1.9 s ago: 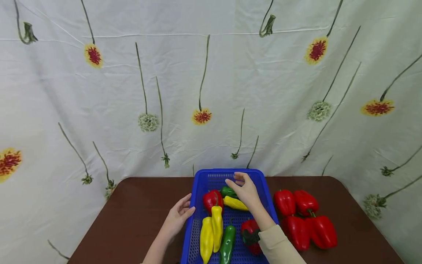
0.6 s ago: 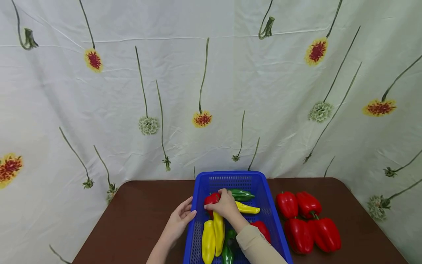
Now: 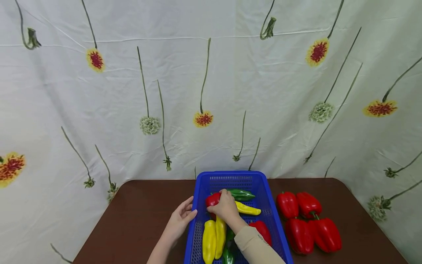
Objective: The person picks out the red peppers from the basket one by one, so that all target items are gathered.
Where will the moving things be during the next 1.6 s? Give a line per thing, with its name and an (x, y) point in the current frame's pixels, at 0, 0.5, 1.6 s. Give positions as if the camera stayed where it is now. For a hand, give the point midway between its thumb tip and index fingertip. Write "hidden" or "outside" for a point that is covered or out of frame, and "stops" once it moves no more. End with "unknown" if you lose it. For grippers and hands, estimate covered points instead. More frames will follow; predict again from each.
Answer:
red bell pepper: (213, 202) (215, 201) (249, 175)
right hand: (205, 200) (208, 195) (248, 170)

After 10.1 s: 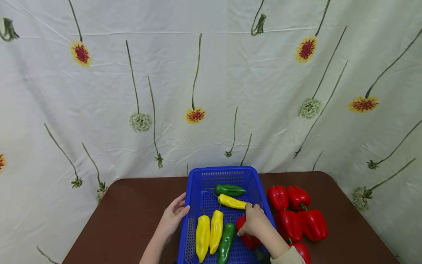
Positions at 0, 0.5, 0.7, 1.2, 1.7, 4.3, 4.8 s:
red bell pepper: (249, 232) (248, 230) (245, 225) (248, 202) (277, 192) hidden hidden
right hand: (235, 219) (234, 217) (232, 212) (239, 190) (272, 181) unknown

